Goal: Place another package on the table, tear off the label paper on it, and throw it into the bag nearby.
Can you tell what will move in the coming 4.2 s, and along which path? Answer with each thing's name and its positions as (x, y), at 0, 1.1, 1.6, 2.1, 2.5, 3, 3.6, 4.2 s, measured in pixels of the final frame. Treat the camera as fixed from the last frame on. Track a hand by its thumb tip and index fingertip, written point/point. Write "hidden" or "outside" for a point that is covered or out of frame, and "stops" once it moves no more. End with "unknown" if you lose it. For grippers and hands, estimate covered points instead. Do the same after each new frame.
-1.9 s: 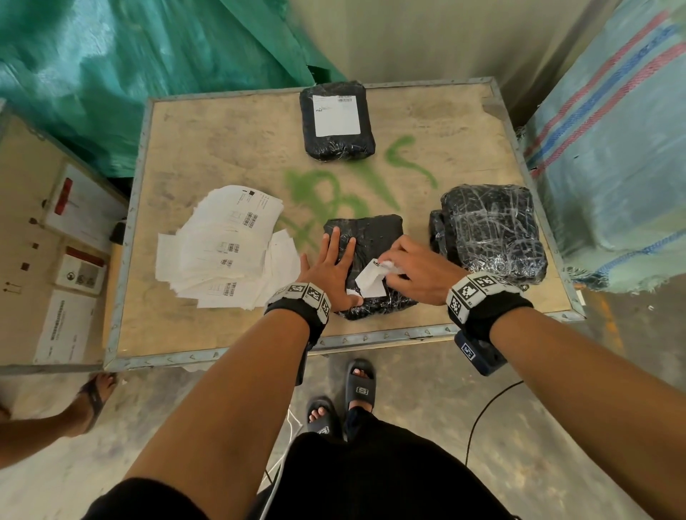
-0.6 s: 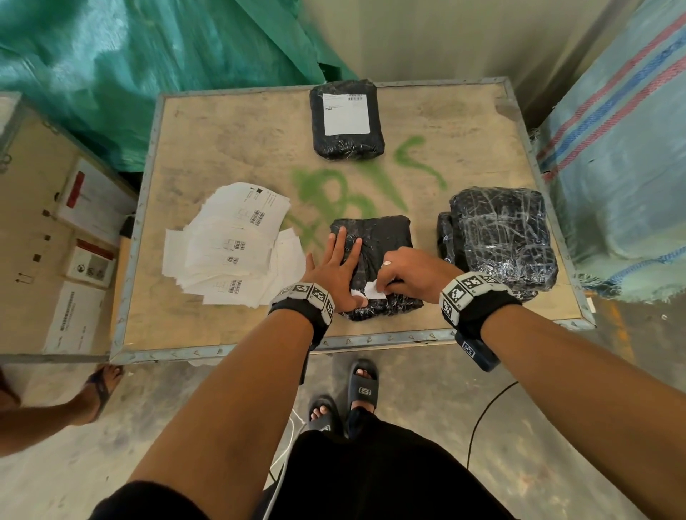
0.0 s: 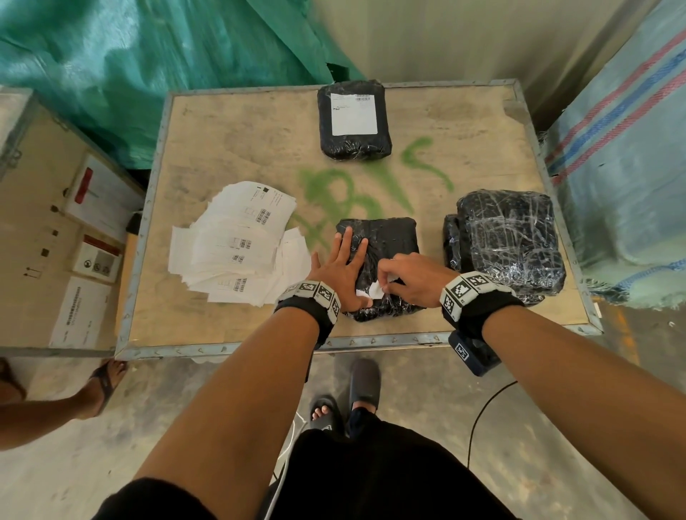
right hand: (383, 287)/(385, 288) (379, 283)/(384, 285) (382, 281)/(384, 281) (371, 293)/(372, 292) (372, 286)/(379, 287) (378, 282)/(380, 282) (379, 286)/(382, 285) (380, 276)/(380, 279)

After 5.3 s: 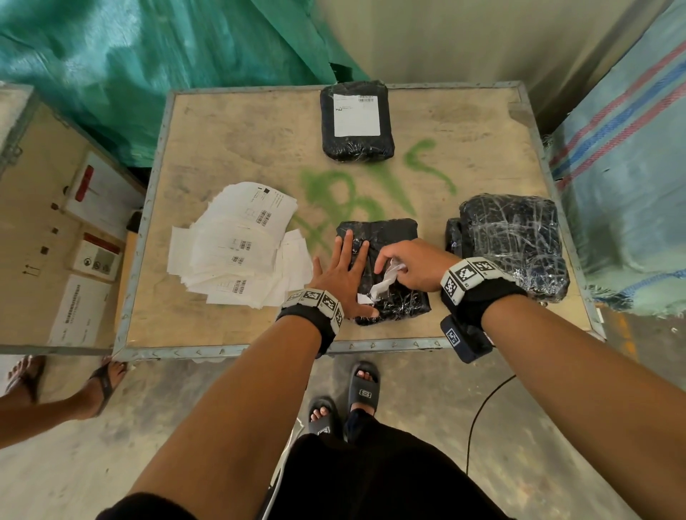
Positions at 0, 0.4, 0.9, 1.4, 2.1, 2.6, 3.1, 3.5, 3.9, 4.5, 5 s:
white label paper: (385, 281) (386, 281) (382, 289) (385, 293) (392, 291) (394, 291) (395, 289) (394, 293) (396, 292) (402, 279) (397, 292)
left hand: (377, 316)/(363, 245) (377, 315)/(364, 245) (377, 315)/(364, 245) (379, 315)/(365, 244) (385, 292)/(367, 245) (386, 288)/(364, 242) (385, 281)/(366, 242) (388, 282)/(365, 242) stops
right hand: (403, 272)/(378, 274) (403, 271)/(383, 277) (379, 291)/(376, 285) (391, 293)/(386, 291) (393, 297)/(395, 299) (395, 301)/(397, 301) (397, 303)/(398, 301) (393, 302)/(394, 301) (398, 303)/(393, 301) (404, 294)/(399, 300) (402, 295)/(397, 298)

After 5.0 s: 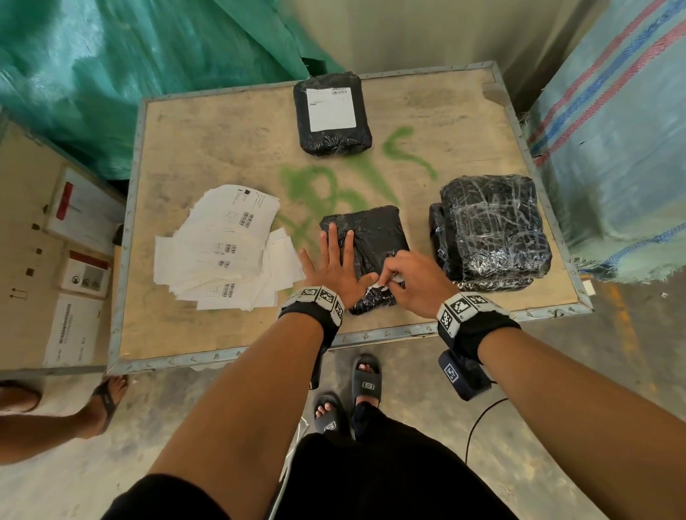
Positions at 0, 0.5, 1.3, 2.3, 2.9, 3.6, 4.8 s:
white label paper: (384, 281) (378, 286) (383, 272) (385, 263) (385, 233) (386, 247) hidden
left hand: (377, 271)/(348, 233) (378, 272)/(349, 233) (377, 293)/(349, 236) (372, 291)/(349, 236) (371, 294)/(349, 237) (353, 272)/(350, 236) (371, 299)/(362, 243)
right hand: (389, 283)/(385, 287) (389, 292)/(382, 294) (378, 274)/(377, 272) (384, 283)/(383, 259) (378, 236)/(379, 233) (392, 248)/(374, 246) (397, 238)/(428, 254)

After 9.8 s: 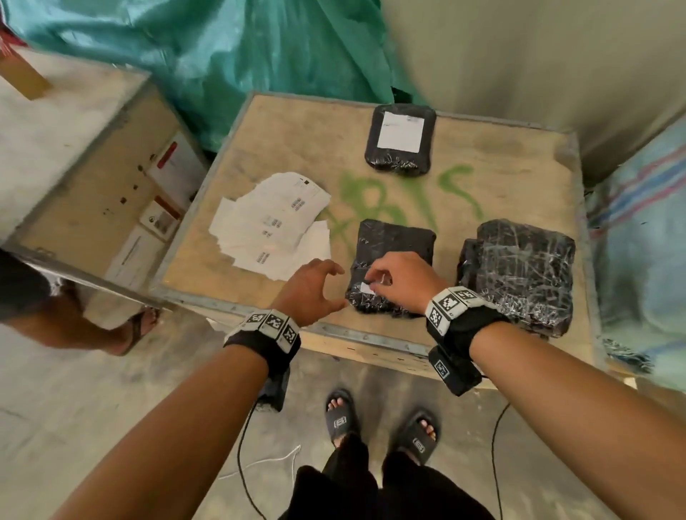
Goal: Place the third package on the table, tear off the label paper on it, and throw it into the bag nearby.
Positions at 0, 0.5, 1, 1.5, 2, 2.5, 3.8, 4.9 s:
left hand: (346, 305)/(340, 275) (366, 306)/(360, 251) stops
right hand: (371, 286)/(367, 284) (366, 291)/(362, 283) (366, 290)/(365, 286) (366, 294)/(366, 292) (366, 293)/(369, 294) (367, 295)/(364, 288) (353, 293)/(362, 281) (353, 292)/(365, 286)

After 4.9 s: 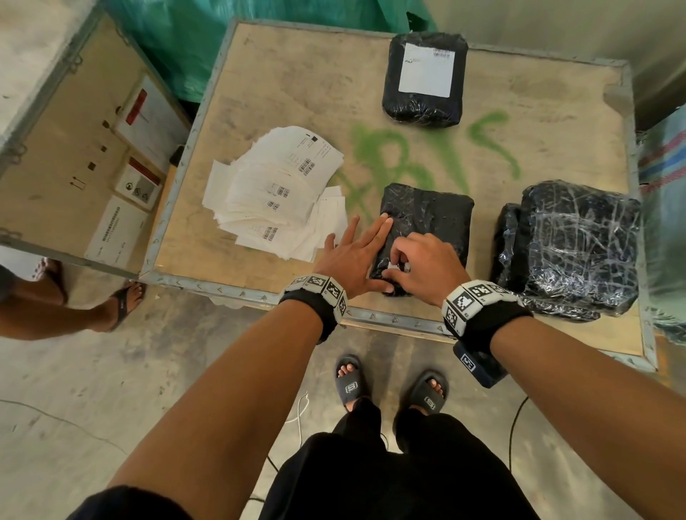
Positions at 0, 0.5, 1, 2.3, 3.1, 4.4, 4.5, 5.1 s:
left hand: (392, 290)/(387, 222) (394, 291)/(387, 222) (380, 255)/(390, 222) (380, 254)/(391, 221) (379, 253)/(390, 221) (387, 245)/(391, 219) stops
right hand: (382, 273)/(397, 265) (395, 265)/(397, 261) (400, 270)/(397, 264) (410, 273)/(390, 254) (411, 272)/(391, 257) (417, 280)/(394, 252) (419, 281)/(395, 256) (411, 274)/(396, 250)

